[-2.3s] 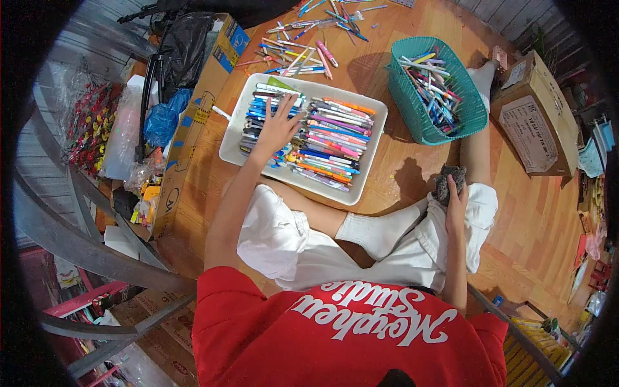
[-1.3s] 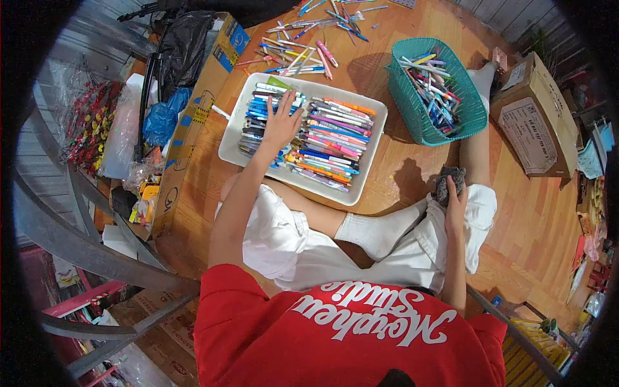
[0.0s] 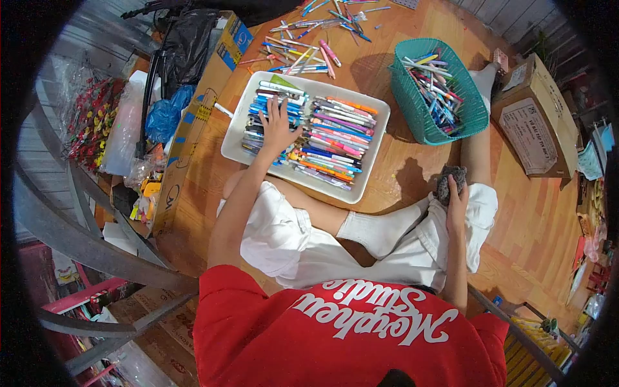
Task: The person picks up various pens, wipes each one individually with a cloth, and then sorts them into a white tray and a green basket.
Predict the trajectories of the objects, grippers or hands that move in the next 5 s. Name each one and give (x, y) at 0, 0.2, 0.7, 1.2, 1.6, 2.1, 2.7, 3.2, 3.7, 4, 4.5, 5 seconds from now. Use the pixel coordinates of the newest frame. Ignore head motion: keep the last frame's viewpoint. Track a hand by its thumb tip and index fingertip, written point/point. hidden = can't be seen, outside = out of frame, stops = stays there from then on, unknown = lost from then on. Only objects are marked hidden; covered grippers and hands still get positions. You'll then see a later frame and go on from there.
left hand: (301, 127)/(285, 101) (301, 126)/(285, 100) (301, 120)/(282, 94) (304, 123)/(285, 94) (304, 129)/(284, 96) (308, 129)/(288, 89) (303, 135)/(286, 96) (299, 134)/(282, 97) (291, 137)/(279, 100) (289, 140)/(275, 104) (293, 140)/(282, 107) (293, 137)/(282, 105)

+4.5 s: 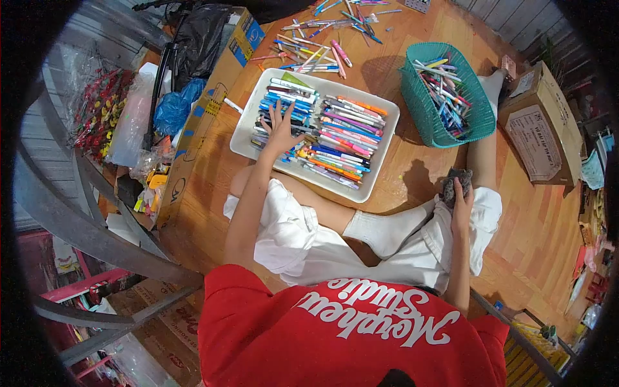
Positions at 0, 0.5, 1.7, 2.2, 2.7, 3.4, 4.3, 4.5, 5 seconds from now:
left hand: (303, 138)/(293, 104) (303, 134)/(292, 103) (303, 137)/(291, 104) (304, 131)/(288, 102) (302, 130)/(286, 103) (284, 122)/(256, 105) (306, 146)/(280, 106) (303, 148)/(277, 108) (302, 151)/(280, 109)

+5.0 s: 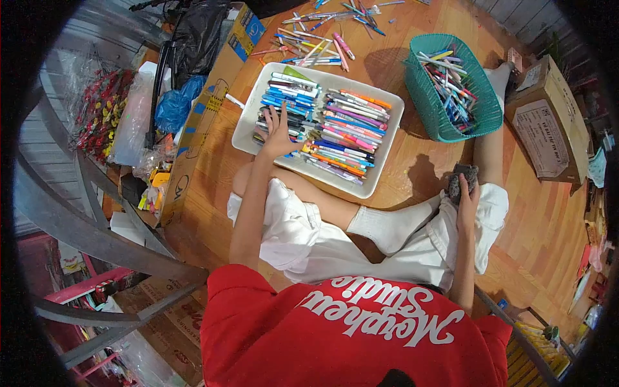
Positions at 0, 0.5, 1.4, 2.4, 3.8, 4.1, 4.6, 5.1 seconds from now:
gray cloth: (460, 179) (460, 179) (461, 180) (458, 179) (470, 85) (493, 177) (451, 183) (427, 228)
light blue pen: hidden hidden hidden hidden hidden (463, 186) (426, 177) (412, 204)
right hand: (463, 176)/(462, 170) (462, 177)/(461, 169) (462, 176)/(461, 170) (462, 176)/(460, 170) (463, 85)/(467, 79) (488, 163)/(484, 157) (491, 169)/(447, 155) (420, 221)/(409, 226)

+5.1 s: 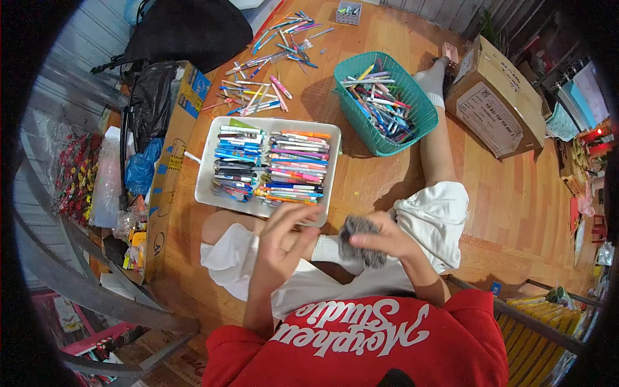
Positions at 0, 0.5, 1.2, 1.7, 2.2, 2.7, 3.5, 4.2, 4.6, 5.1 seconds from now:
gray cloth: (362, 242) (338, 260) (346, 246) (364, 217) (340, 258) (339, 257) (361, 230) (394, 217) (407, 223) (403, 96)
light blue pen: (345, 223) (333, 253) (345, 246) (316, 233) (297, 222) (328, 226) (351, 218) (282, 195) (302, 167) hidden
left hand: (319, 229)/(317, 210) (298, 221)/(308, 214) (327, 231)/(323, 223) (295, 217)/(298, 208) (269, 206)/(275, 197) (321, 216)/(320, 206) (343, 229)/(329, 200) (278, 202)/(279, 195) (293, 179)/(298, 173) (307, 184)/(301, 160)
right hand: (351, 237)/(346, 243) (327, 261)/(320, 259) (334, 237)/(322, 230) (370, 208)/(357, 206) (329, 254)/(325, 253) (328, 254)/(323, 243) (368, 218)/(360, 212) (392, 202)/(387, 203) (407, 209)/(402, 208) (400, 102)/(398, 94)

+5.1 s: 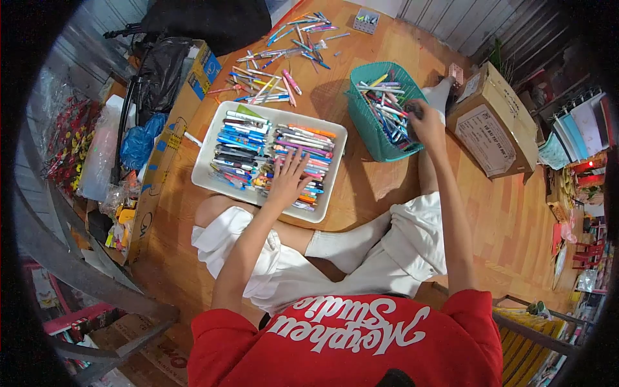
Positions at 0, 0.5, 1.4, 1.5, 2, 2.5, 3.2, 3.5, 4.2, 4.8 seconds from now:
gray cloth: (414, 107) (410, 118) (370, 221) (400, 201) (359, 213) (394, 191) (331, 246) (340, 258) (426, 131) (386, 106)
white pen with black grip: hidden hidden (374, 206) (371, 218) (363, 212) (352, 205) (294, 220) (295, 166) hidden hidden
left hand: (310, 179)/(307, 154) (301, 165)/(294, 145) (354, 239)/(354, 252) (351, 244)/(348, 263) (349, 242)/(346, 256) (339, 237)/(341, 249) (265, 199)/(275, 186) (302, 167)/(310, 148) (312, 168)/(317, 162) (306, 157)/(309, 149)
right hand: (410, 112)/(409, 105) (408, 117)/(406, 115) (376, 209)/(364, 204) (407, 190)/(394, 186) (366, 205)/(348, 209) (410, 189)/(395, 188) (323, 252)/(318, 244) (334, 262)/(334, 262) (422, 138)/(425, 128) (392, 116)/(390, 95)

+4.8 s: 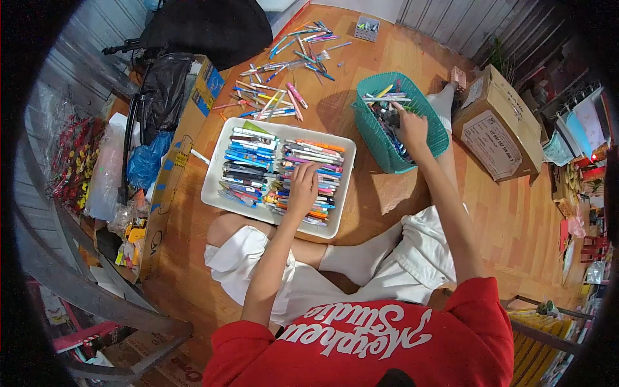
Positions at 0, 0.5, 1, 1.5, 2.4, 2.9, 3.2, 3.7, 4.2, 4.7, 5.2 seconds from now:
gray cloth: (394, 118) (382, 234) (402, 223) (440, 197) (378, 261) (377, 235) (363, 265) (404, 248) (440, 136) (418, 131) (408, 229)
white marker with orange band: hidden (379, 206) (393, 253) (384, 239) (358, 228) (366, 222) (242, 192) (329, 157) hidden hidden hidden
left hand: (317, 174)/(319, 166) (366, 233)/(372, 239) (382, 259)/(387, 274) (373, 267)/(377, 278) (347, 214)/(351, 210) (363, 210)/(366, 199) (233, 192)/(228, 180) (327, 172)/(344, 160) (308, 193)/(313, 182) (305, 194)/(307, 186) (374, 238)/(377, 242)
right hand: (400, 127)/(397, 106) (385, 231)/(383, 217) (413, 204)/(396, 224) (457, 181)/(432, 186) (377, 257)/(359, 264) (375, 231)/(357, 232) (360, 267)/(351, 257) (398, 246)/(393, 254) (431, 142)/(435, 130) (422, 139)/(420, 133) (402, 227)/(410, 208)

